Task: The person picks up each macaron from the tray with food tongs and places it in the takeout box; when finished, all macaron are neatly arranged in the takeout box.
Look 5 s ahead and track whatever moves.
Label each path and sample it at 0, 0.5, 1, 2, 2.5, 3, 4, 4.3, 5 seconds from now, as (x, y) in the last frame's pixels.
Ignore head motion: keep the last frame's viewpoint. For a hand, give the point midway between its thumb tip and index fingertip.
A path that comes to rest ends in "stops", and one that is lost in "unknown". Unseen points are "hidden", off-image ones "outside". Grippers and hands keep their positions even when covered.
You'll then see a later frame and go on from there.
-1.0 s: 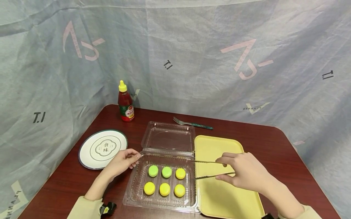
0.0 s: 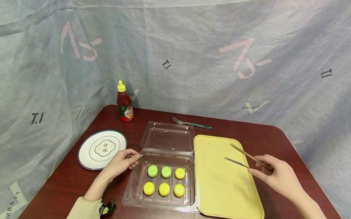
metal food tongs: (253, 162) (265, 169) (272, 172) (272, 178) (272, 179) (275, 182) stops
left hand: (142, 157) (142, 157) (142, 157) (141, 157) (142, 157) (142, 157) (138, 144) (140, 137) (147, 134)
right hand: (252, 167) (266, 170) (273, 174) (272, 178) (273, 179) (273, 172) (228, 149) (215, 142) (197, 136)

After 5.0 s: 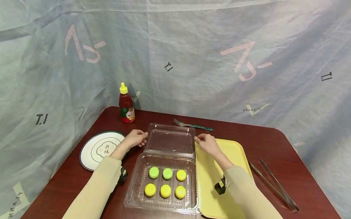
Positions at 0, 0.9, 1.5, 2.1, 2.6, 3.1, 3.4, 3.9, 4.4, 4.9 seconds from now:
clear plastic takeout box: (167, 167) (167, 165) (167, 164) (166, 172) (164, 180) (165, 182) stops
left hand: (149, 135) (147, 130) (142, 132) (136, 145) (134, 164) (135, 176) (135, 178) (135, 179) (132, 184) (133, 188)
right hand: (198, 138) (198, 133) (203, 136) (204, 156) (204, 175) (201, 184) (201, 184) (202, 185) (203, 195) (200, 196)

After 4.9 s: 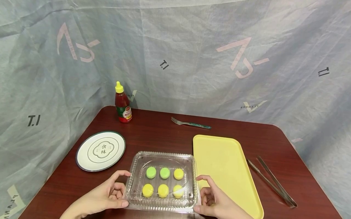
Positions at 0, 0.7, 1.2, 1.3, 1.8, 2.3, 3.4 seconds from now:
left hand: (130, 188) (130, 188) (128, 194) (128, 199) (124, 207) (124, 206) (126, 203)
right hand: (198, 194) (199, 192) (198, 203) (200, 207) (200, 211) stops

